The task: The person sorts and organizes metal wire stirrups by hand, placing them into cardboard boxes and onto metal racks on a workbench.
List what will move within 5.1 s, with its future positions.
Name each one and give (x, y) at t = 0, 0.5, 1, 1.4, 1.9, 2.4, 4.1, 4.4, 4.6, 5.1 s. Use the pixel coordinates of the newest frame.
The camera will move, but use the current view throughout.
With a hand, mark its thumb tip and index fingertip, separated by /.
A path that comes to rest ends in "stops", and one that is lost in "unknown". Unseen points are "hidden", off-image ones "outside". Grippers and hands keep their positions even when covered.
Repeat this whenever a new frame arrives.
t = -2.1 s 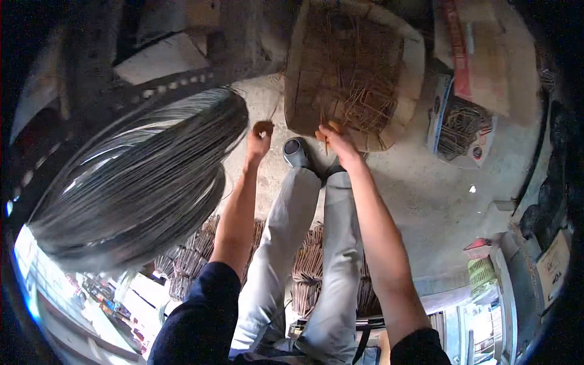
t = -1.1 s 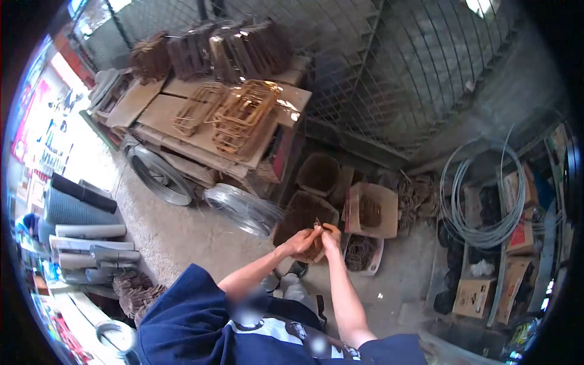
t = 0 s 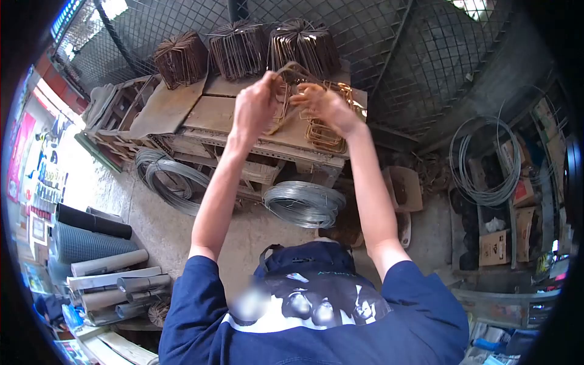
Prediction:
bunch of rusty rectangular wire stirrups: (292, 96) (272, 89) (267, 102) (271, 102) (271, 102) (271, 102) hidden hidden hidden hidden
left hand: (277, 83)/(276, 83) (262, 71)/(259, 81) (268, 88)/(257, 85) (277, 74)/(271, 71) (402, 146)/(405, 134) (424, 201)/(417, 215) (333, 218)/(329, 212) (325, 229)/(327, 223) (346, 229)/(339, 224) (355, 226)/(351, 223)
right hand: (307, 92)/(300, 89) (283, 91)/(285, 89) (269, 98)/(281, 91) (286, 83)/(290, 82) (419, 156)/(400, 156) (453, 191)/(445, 181) (361, 233)/(361, 233) (360, 228)/(359, 227) (361, 230)/(361, 227) (366, 221)/(365, 221)

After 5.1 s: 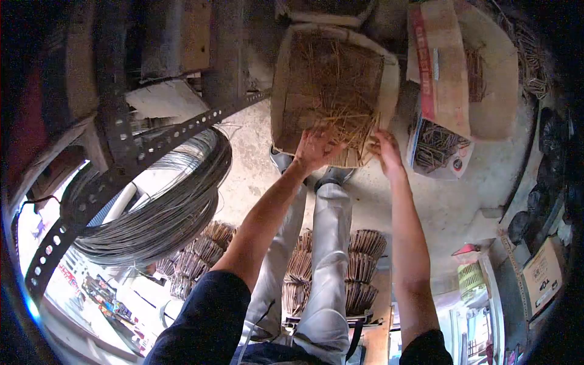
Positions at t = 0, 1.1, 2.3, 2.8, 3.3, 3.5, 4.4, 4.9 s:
bunch of rusty rectangular wire stirrups: (354, 139) (446, 349) hidden hidden hidden hidden hidden hidden

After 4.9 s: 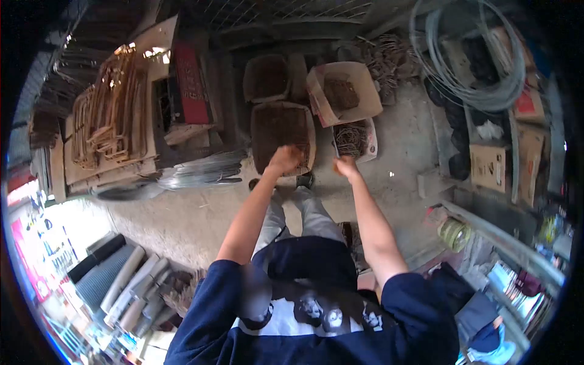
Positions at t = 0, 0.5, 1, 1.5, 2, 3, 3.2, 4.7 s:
bunch of rusty rectangular wire stirrups: hidden hidden hidden (273, 120) (272, 120) (277, 130) (283, 130) (294, 150)
left hand: (302, 156)/(298, 154) (286, 181)/(283, 184) (279, 148)/(279, 148) (278, 146)/(277, 145) (273, 137)/(273, 137) (282, 135)/(281, 135) (287, 136)/(285, 135) (281, 165)/(278, 160)
right hand: (333, 159)/(335, 167) (318, 172)/(319, 175) (297, 136)/(300, 137) (276, 124)/(279, 121) (274, 120)/(277, 115) (281, 131)/(281, 131) (285, 129)/(285, 129) (302, 145)/(301, 144)

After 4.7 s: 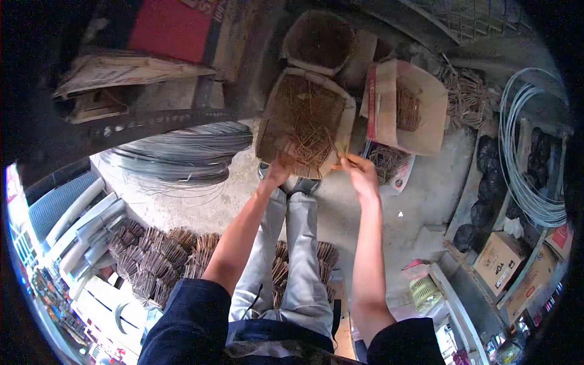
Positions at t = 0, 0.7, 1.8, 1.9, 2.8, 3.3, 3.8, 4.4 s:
bunch of rusty rectangular wire stirrups: (321, 155) (366, 177) hidden hidden hidden hidden hidden hidden
left hand: (293, 164)/(291, 155) (345, 194)/(329, 144) unknown
right hand: (343, 161)/(341, 158) (407, 211)/(397, 195) unknown

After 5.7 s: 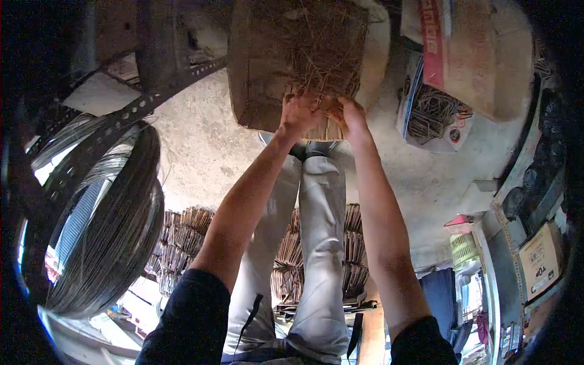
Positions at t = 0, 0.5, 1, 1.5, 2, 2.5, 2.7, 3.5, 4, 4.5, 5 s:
bunch of rusty rectangular wire stirrups: (321, 99) (319, 97) (344, 133) outside hidden hidden hidden hidden hidden hidden hidden
left hand: (324, 103)/(319, 88) (298, 104)/(295, 101) (319, 163)/(317, 159) unknown
right hand: (341, 97)/(336, 95) (355, 93)/(349, 89) (404, 155)/(405, 135) unknown

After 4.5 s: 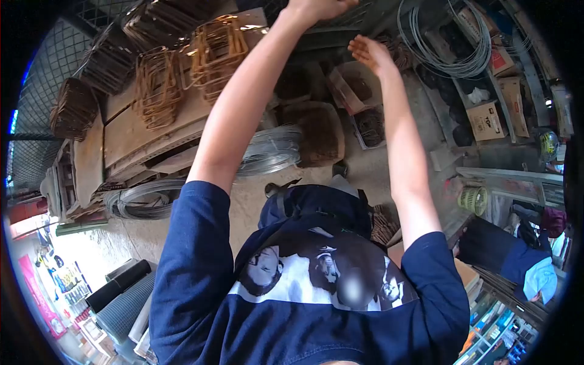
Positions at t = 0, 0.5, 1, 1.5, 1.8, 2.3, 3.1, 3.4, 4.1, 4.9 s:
bunch of rusty rectangular wire stirrups: hidden hidden hidden (328, 121) (327, 124) (332, 123) (348, 120) (369, 102) outside (146, 77)
left hand: (356, 1)/outside (350, 109)/(344, 113) (322, 151)/(318, 151) (328, 117)/(324, 110) (325, 120)/(324, 117) (331, 123)/(325, 121) (343, 121)/(339, 112) (363, 102)/(363, 95) outside (140, 72)/(130, 71)
right hand: (359, 37)/(353, 39) (379, 131)/(378, 136) (344, 141)/(345, 144) (327, 130)/(327, 131) (328, 125)/(327, 128) (335, 117)/(333, 118) (343, 114)/(344, 114) (371, 92)/(366, 91) outside (147, 89)/(160, 70)

